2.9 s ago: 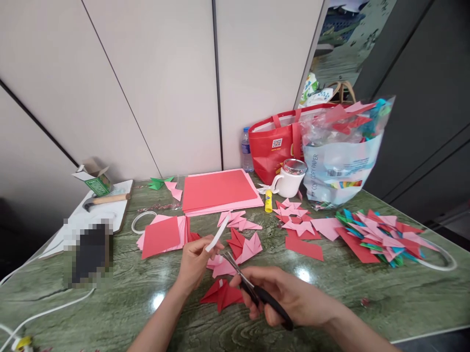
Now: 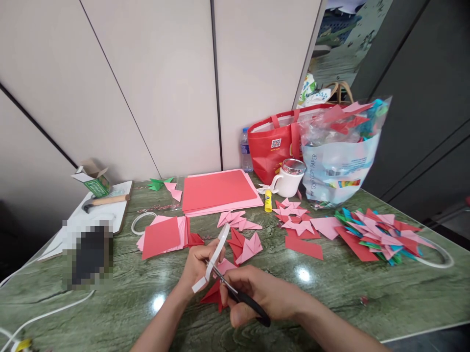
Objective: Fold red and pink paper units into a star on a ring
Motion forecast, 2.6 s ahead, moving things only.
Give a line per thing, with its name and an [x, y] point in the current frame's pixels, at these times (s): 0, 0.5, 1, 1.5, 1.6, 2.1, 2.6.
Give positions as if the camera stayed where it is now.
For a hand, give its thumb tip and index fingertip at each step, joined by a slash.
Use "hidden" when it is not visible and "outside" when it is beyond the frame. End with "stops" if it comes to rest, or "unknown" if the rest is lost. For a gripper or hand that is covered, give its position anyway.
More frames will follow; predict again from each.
white tape roll: [220, 245] [222, 247] [173, 219] [170, 231] stops
black-handled scissors: [239, 295] [241, 292] [283, 275] [285, 270] [284, 269] [291, 262] [291, 262]
short white tape strip: [201, 284] [203, 289] [183, 291] [169, 292] [171, 294] [225, 278] [232, 286]
left hand: [223, 264]/[212, 277] [215, 277]/[208, 278] [161, 236]/[193, 228] [184, 225]/[187, 228] [187, 225]/[184, 222] [225, 286]/[219, 224] [241, 293]/[220, 225]
right hand: [229, 337]/[229, 310] [226, 325]/[237, 309] [295, 284]/[275, 270] [297, 266]/[280, 265] [284, 262]/[276, 265] [232, 260]/[226, 264] [230, 271]/[232, 276]

